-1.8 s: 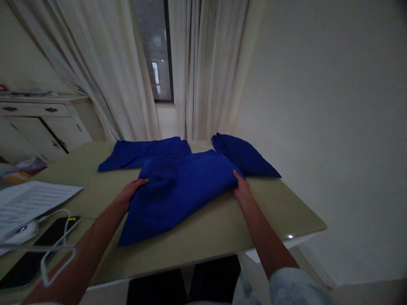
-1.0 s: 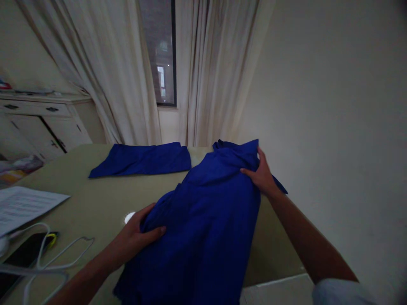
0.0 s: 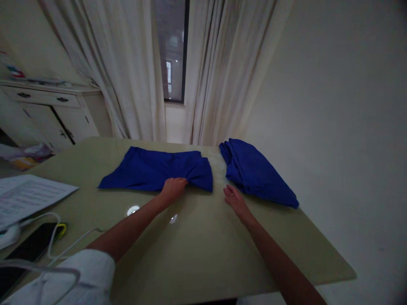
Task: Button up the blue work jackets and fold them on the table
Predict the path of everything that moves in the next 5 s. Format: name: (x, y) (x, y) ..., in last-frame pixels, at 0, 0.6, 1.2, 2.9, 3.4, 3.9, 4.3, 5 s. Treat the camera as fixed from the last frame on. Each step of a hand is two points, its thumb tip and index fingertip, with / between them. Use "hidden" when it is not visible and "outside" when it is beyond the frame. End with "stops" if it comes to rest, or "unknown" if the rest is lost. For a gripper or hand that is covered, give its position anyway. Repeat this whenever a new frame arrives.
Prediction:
blue work jacket: (159, 170) (190, 209) (176, 238) (201, 218) (198, 230) (185, 242) (183, 235) (177, 233)
left hand: (186, 184)/(185, 184) (135, 185)/(137, 186) (147, 175)/(149, 169) (218, 146)/(215, 138) (186, 259)/(196, 234) outside/(121, 296) (141, 264)/(151, 238) (138, 258)/(147, 241)
right hand: (224, 188)/(225, 185) (251, 211)/(246, 187) (223, 184)/(224, 172) (205, 194)/(206, 186) (215, 185)/(215, 179) (233, 222)/(236, 212) (196, 181)/(196, 172) (189, 178)/(188, 170)

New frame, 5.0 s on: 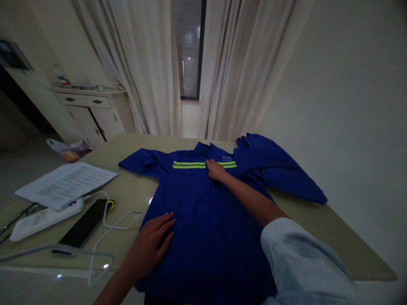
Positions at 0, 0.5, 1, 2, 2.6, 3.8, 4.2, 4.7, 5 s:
blue work jacket: (203, 216) (203, 213) (211, 212) (216, 201) (209, 196) (208, 197) (211, 198) stops
left hand: (171, 234)/(176, 221) (171, 234)/(176, 221) (175, 227)/(181, 216) (215, 184)/(219, 179) (234, 277)/(250, 252) (237, 276)/(249, 254) (219, 196)/(222, 196) (225, 200)/(227, 189) (225, 198)/(227, 188)
right hand: (209, 170)/(208, 163) (219, 169)/(216, 165) (225, 259)/(215, 237) (218, 223)/(213, 213) (217, 222)/(211, 217) (214, 218)/(211, 217) (215, 225)/(214, 223) (219, 249)/(217, 250) (218, 264)/(214, 261)

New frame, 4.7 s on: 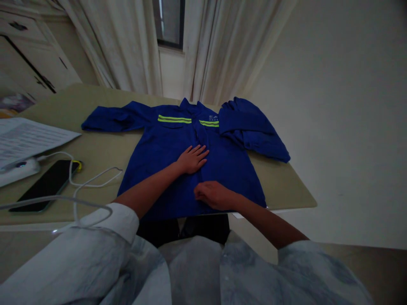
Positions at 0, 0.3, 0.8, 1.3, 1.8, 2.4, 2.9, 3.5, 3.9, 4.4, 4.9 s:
blue work jacket: (192, 159) (192, 159) (193, 160) (193, 163) (191, 161) (191, 172) (189, 170) (195, 169) (195, 169) (194, 167) (186, 164)
left hand: (206, 160)/(208, 151) (206, 158)/(208, 149) (198, 224)/(208, 217) (201, 222)/(207, 215) (202, 220)/(207, 214) (211, 226)/(207, 224) (170, 138)/(171, 136) (193, 147)/(196, 141) (193, 148)/(196, 141) (199, 153)/(202, 142) (201, 154)/(202, 143)
right hand: (197, 197)/(195, 198) (196, 207)/(192, 205) (196, 199)/(193, 196) (195, 206)/(194, 204) (198, 192)/(195, 195) (196, 137)/(195, 136) (197, 132)/(199, 126) (194, 143)/(202, 145) (208, 214)/(198, 198) (187, 172)/(184, 168) (195, 110)/(203, 102)

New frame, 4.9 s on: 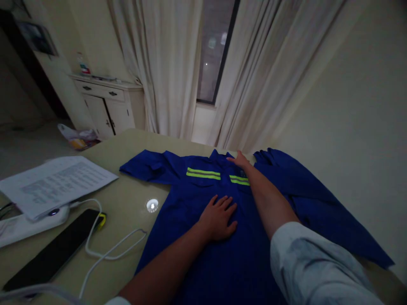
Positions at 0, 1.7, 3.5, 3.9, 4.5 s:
blue work jacket: (213, 229) hidden (224, 235) (228, 248) (225, 252)
right hand: (227, 160)/(235, 152) (249, 208)/(250, 199) (266, 204)/(263, 199) (271, 203)/(267, 199) (278, 207)/(276, 198)

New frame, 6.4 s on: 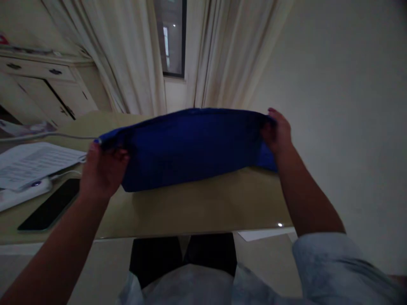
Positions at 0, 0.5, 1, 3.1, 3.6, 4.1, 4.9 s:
blue work jacket: (189, 148) (184, 163) (185, 161) (259, 142) (241, 137) (134, 129) (122, 122)
left hand: (100, 141)/(114, 139) (145, 155)/(135, 150) (147, 151)/(148, 150) (242, 149)/(232, 152) (221, 131)/(217, 131) (164, 134)/(157, 127) (161, 137)/(163, 132)
right hand: (269, 111)/(268, 110) (232, 153)/(237, 150) (234, 158)/(239, 157) (280, 155)/(284, 153) (241, 150)/(245, 151) (191, 157)/(191, 147) (200, 159)/(198, 155)

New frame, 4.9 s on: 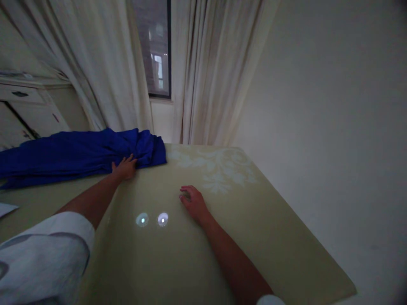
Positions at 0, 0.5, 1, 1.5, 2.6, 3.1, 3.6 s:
blue work jacket: (83, 154) (88, 154) (190, 215) (189, 223) (177, 247) (187, 252) (180, 262)
left hand: (136, 168)/(140, 161) (126, 151)/(122, 149) (144, 200)/(137, 188) (122, 208)/(129, 198) (160, 187)/(161, 187) (183, 200)/(183, 186) (100, 155)/(88, 143)

